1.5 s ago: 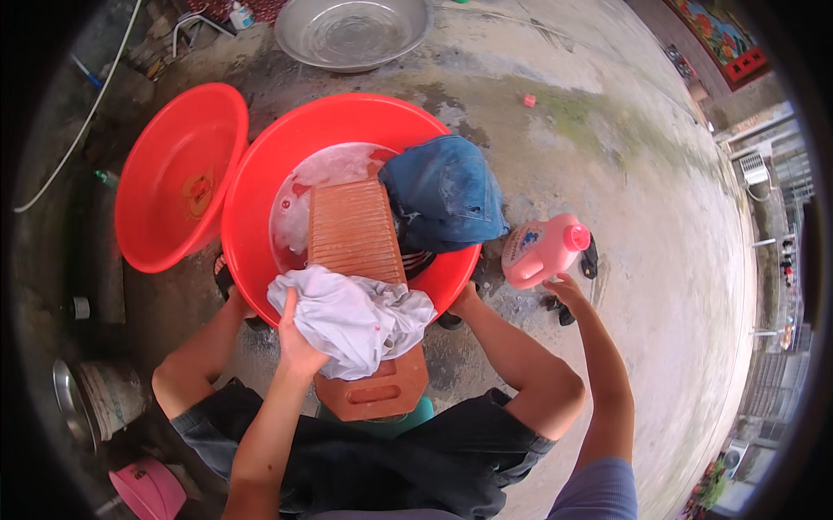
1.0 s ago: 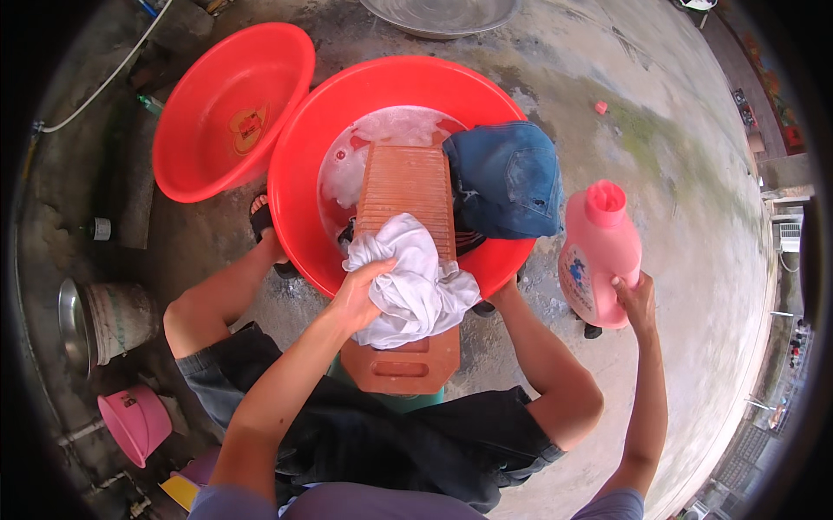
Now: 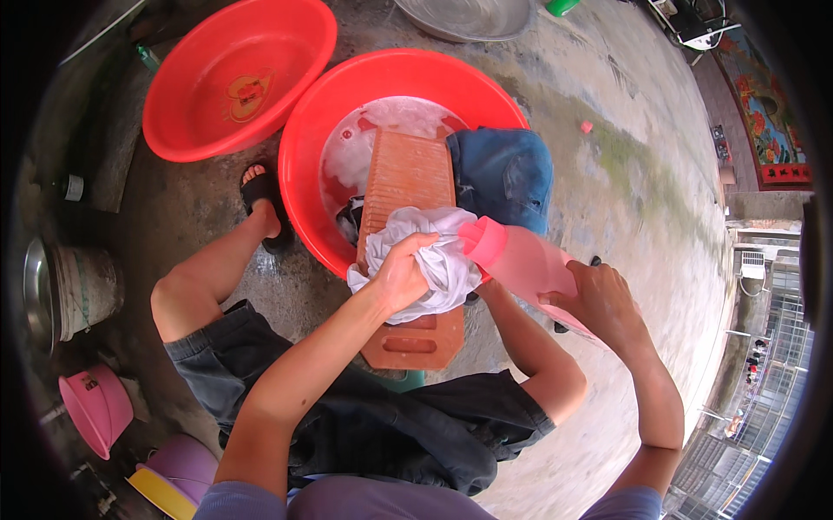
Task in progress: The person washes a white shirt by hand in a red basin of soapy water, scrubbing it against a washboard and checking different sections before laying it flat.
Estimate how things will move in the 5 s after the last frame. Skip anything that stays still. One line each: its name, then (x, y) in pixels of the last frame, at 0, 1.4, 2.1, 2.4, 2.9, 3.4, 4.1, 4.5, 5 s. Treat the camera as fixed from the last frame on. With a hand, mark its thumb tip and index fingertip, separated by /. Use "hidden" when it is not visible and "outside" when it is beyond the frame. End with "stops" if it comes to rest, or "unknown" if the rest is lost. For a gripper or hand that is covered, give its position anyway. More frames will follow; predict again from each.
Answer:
white shirt: (427, 263) (455, 244) (456, 281) (441, 233) (418, 215) (430, 205) (439, 199) (437, 205) (454, 192)
pink detergent bottle: (534, 269) (570, 257) (586, 274) stops
left hand: (434, 235)/(459, 231) (428, 217)/(458, 219) (426, 295)/(450, 253) (413, 173)/(426, 179) (431, 169)/(439, 159) (414, 145)/(425, 156) (414, 139)/(439, 157) (439, 141)/(458, 157) (401, 183)/(409, 176)
right hand: (547, 299)/(577, 286) (564, 266)/(566, 266) (559, 260)/(556, 248) (525, 181)/(518, 169) (428, 192)/(436, 170) (413, 153)/(431, 158) (432, 135)/(446, 141) (485, 123)/(465, 143) (549, 139)/(523, 126)

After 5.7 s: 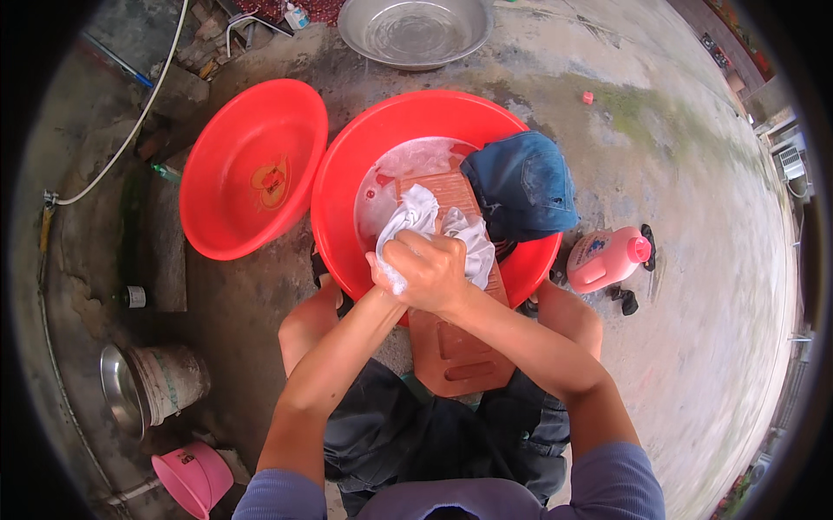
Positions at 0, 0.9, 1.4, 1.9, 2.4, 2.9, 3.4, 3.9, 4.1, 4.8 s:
white shirt: (436, 234) (459, 237) (448, 224) (432, 234) (439, 231) (449, 234) (425, 253) (415, 258) (410, 248) (419, 225)
left hand: (388, 242)/(416, 237) (398, 222)/(383, 216) (341, 190)/(362, 197) (403, 198)/(439, 210) (409, 193)/(430, 220) (373, 211)/(393, 208) (410, 212)/(419, 230) (404, 231)/(408, 248) (286, 192)/(309, 208) (372, 177)/(401, 181)
right hand: (411, 188)/(431, 197) (545, 172)/(524, 180) (529, 179)/(537, 167) (375, 280)/(384, 269) (382, 242)/(403, 244) (522, 197)/(515, 202) (440, 249)/(438, 233) (414, 263)/(407, 232) (483, 229)/(490, 226) (413, 253)/(411, 236)

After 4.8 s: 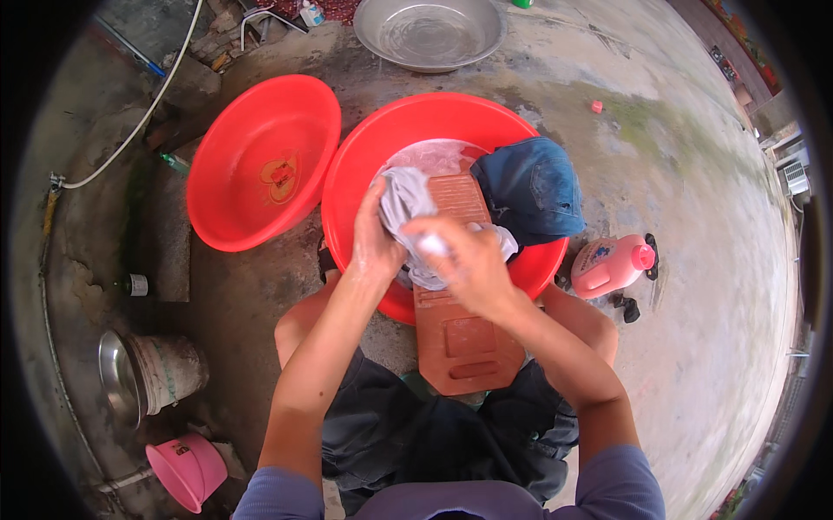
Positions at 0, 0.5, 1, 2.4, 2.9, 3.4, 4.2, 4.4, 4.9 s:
white shirt: (423, 224) (452, 232) (453, 236) (453, 233) (466, 234) (458, 253) (403, 228) (437, 247) (444, 249)
left hand: (377, 175)/(405, 180) (414, 191)/(438, 190) (428, 187)/(436, 204) (408, 205)/(416, 210) (448, 198)/(474, 207) (436, 199)/(459, 202) (343, 175)/(365, 170) (402, 174)/(425, 194) (407, 195)/(423, 220)
right hand: (418, 250)/(416, 233) (389, 226)/(407, 236) (408, 216)/(426, 233) (510, 148)/(506, 152) (413, 214)/(421, 205) (444, 185)/(461, 197) (402, 265)/(409, 242) (421, 195)/(434, 200) (409, 247)/(421, 248)

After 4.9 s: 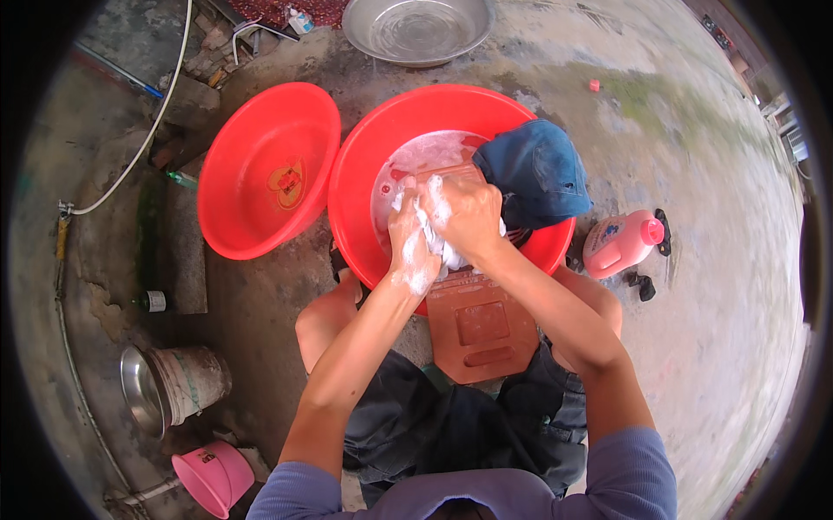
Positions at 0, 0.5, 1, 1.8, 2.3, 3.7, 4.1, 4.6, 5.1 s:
white shirt: (442, 237) (424, 204) (454, 211) (454, 232) (430, 236) (443, 227) (412, 204) (439, 213) (428, 219)
left hand: (403, 187)/(420, 210) (372, 174)/(394, 161) (394, 247)/(409, 227) (433, 184)/(454, 191) (355, 211)/(403, 207) (386, 173)/(414, 174) (361, 182)/(396, 163) (412, 198)/(429, 187) (370, 175)/(423, 174)
right hand: (404, 237)/(417, 237) (449, 192)/(451, 155) (520, 128)/(514, 136) (435, 172)/(450, 180) (465, 239)/(450, 223) (458, 175)/(460, 181) (429, 261)/(429, 187) (392, 241)/(408, 235) (439, 209)/(449, 209)

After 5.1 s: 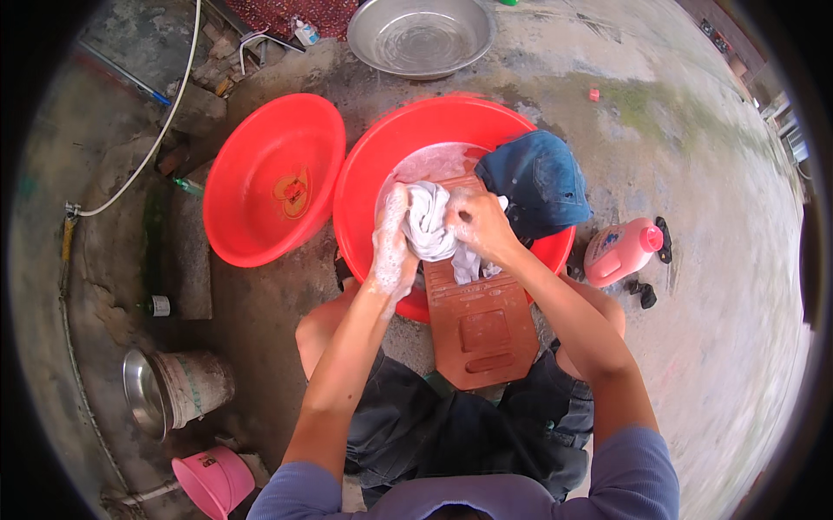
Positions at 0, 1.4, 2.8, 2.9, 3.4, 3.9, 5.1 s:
white shirt: (436, 227) (451, 220) (462, 269) (460, 241) (466, 245) (468, 253) (478, 280)
left hand: (382, 185)/(432, 185) (435, 202)/(418, 169) (468, 249)/(462, 248) (457, 218)/(453, 211) (462, 228)/(459, 225) (460, 243)/(450, 238) (448, 289)/(444, 270)
right hand: (446, 219)/(456, 219) (448, 213)/(450, 150) (474, 248)/(480, 250) (470, 219)/(475, 224) (473, 223)/(475, 223) (477, 243)/(484, 238) (516, 272)/(511, 264)

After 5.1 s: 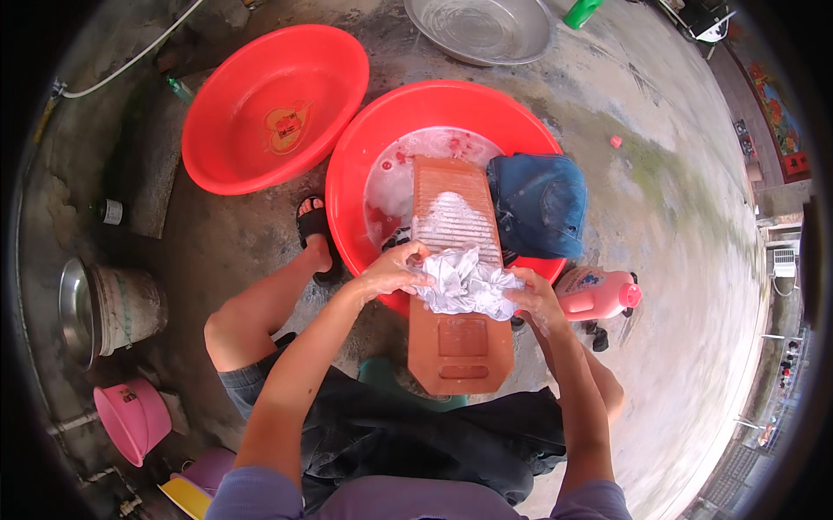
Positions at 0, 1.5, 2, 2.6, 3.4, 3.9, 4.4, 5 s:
white shirt: (465, 283) (637, 354) (528, 280) (507, 262) (500, 276) (505, 278) (512, 278) (485, 265)
left hand: (433, 284)/(431, 261) (644, 317)/(653, 266) (497, 223)/(487, 222) (487, 225)/(489, 215) (451, 163)/(460, 187) (451, 186)/(462, 199) (468, 174)/(486, 182) (445, 156)/(444, 191)
right hand: (506, 288)/(502, 277) (731, 324)/(701, 248) (617, 180)/(610, 197) (585, 180)/(566, 189) (413, 229)/(425, 230) (407, 242)/(410, 236) (428, 215)/(444, 231) (517, 179)/(503, 194)

